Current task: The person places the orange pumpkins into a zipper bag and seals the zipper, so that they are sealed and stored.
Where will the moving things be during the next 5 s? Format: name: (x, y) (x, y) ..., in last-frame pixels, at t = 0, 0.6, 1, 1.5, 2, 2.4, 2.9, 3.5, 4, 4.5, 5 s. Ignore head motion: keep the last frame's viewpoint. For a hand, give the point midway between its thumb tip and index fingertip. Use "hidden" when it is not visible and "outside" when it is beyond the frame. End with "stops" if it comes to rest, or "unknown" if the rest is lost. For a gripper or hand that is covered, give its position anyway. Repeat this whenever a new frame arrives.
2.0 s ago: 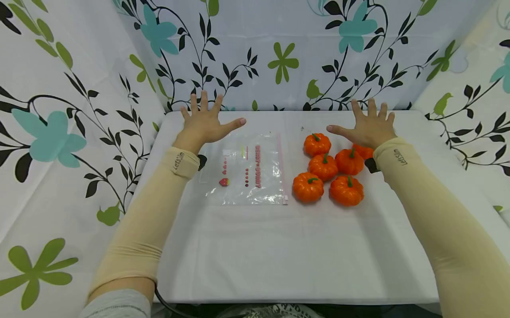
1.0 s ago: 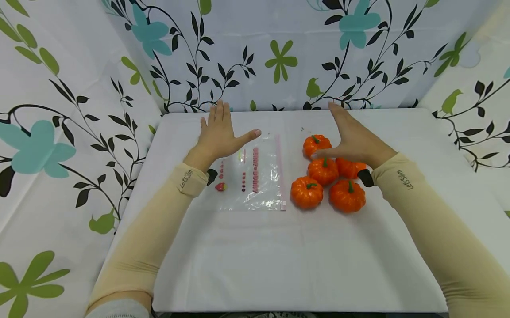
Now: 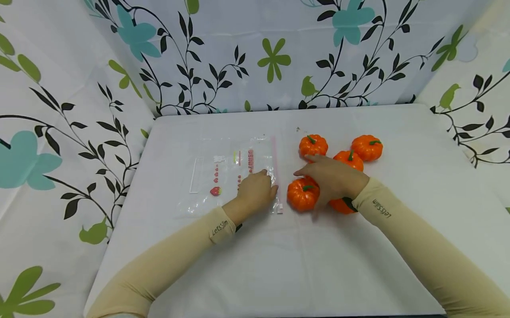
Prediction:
clear zipper bag: (231, 175) (231, 172) (224, 168) (220, 162) (215, 161) stops
small orange pumpkin: (303, 194) (301, 191) (291, 178) (273, 160) (266, 166) (258, 169) (249, 169) (230, 168) (220, 167) (211, 163) (211, 163)
left hand: (268, 187) (266, 195) (258, 187) (250, 173) (247, 173) (253, 178) (255, 180) (257, 179) (258, 178) (256, 173) (253, 169)
right hand: (298, 194) (295, 191) (285, 177) (269, 159) (260, 166) (257, 173) (262, 171) (252, 169) (253, 172) (292, 156) (338, 141)

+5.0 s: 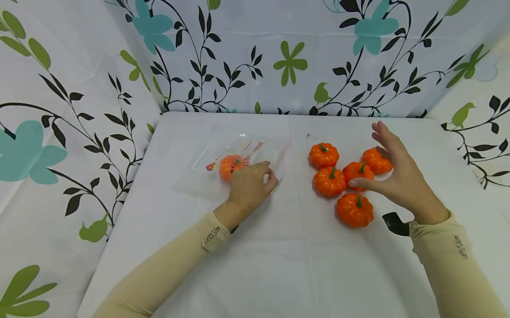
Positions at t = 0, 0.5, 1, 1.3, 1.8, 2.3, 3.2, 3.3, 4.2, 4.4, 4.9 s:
small orange pumpkin: (355, 210) (355, 210) (355, 210) (351, 208) (324, 209) (293, 172) (266, 169) (261, 168) (247, 166) (240, 166) (233, 169)
right hand: (358, 153) (355, 178) (351, 205) (347, 210) (321, 208) (292, 173) (266, 171) (263, 172) (267, 175) (261, 171) (256, 169)

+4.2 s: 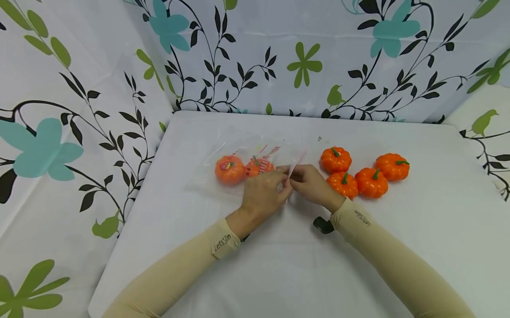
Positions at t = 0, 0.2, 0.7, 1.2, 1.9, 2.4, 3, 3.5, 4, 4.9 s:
small orange pumpkin: (259, 169) (253, 168) (245, 171) (242, 174) (247, 172) stops
small orange pumpkin: (343, 185) (343, 185) (343, 185) (343, 185) (343, 185) (343, 185) (343, 185) (346, 185) (343, 186) (323, 177)
right hand: (278, 177) (272, 174) (267, 171) (268, 175) (302, 171) (332, 171) (338, 183) (339, 188) (338, 188) (316, 178)

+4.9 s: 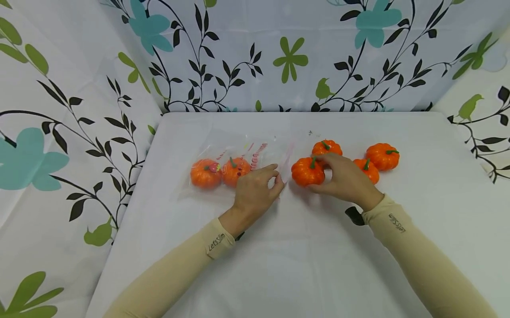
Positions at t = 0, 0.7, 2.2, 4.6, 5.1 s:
small orange pumpkin: (308, 172) (291, 169) (269, 160) (234, 153) (234, 153)
right hand: (306, 173) (288, 169) (282, 168) unknown

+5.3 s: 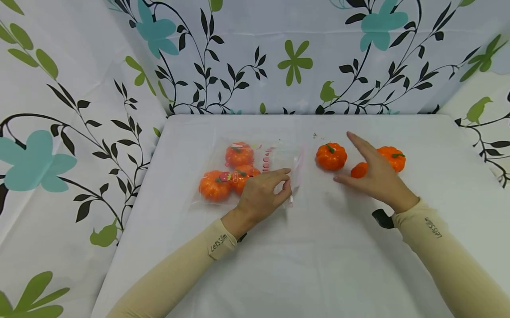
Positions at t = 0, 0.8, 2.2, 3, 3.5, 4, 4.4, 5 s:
small orange pumpkin: (360, 171) (360, 171) (325, 175) (286, 168) (273, 164) (268, 162) (268, 161) (263, 159)
right hand: (334, 156) (366, 170) (326, 175) (286, 173) (277, 166) (272, 166) (282, 166) (275, 169)

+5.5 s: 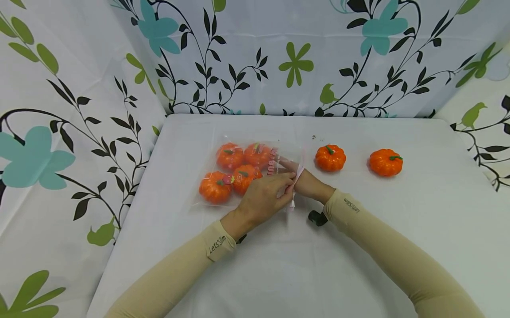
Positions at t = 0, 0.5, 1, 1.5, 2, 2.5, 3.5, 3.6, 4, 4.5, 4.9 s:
small orange pumpkin: (330, 158) (330, 158) (330, 158) (330, 158) (331, 158) (319, 165) (289, 166) (287, 166) (284, 164) stops
right hand: (272, 166) (302, 166) (336, 142) (330, 155) (329, 158) (318, 166) (289, 172) (287, 170) (289, 168) (293, 174) (289, 174)

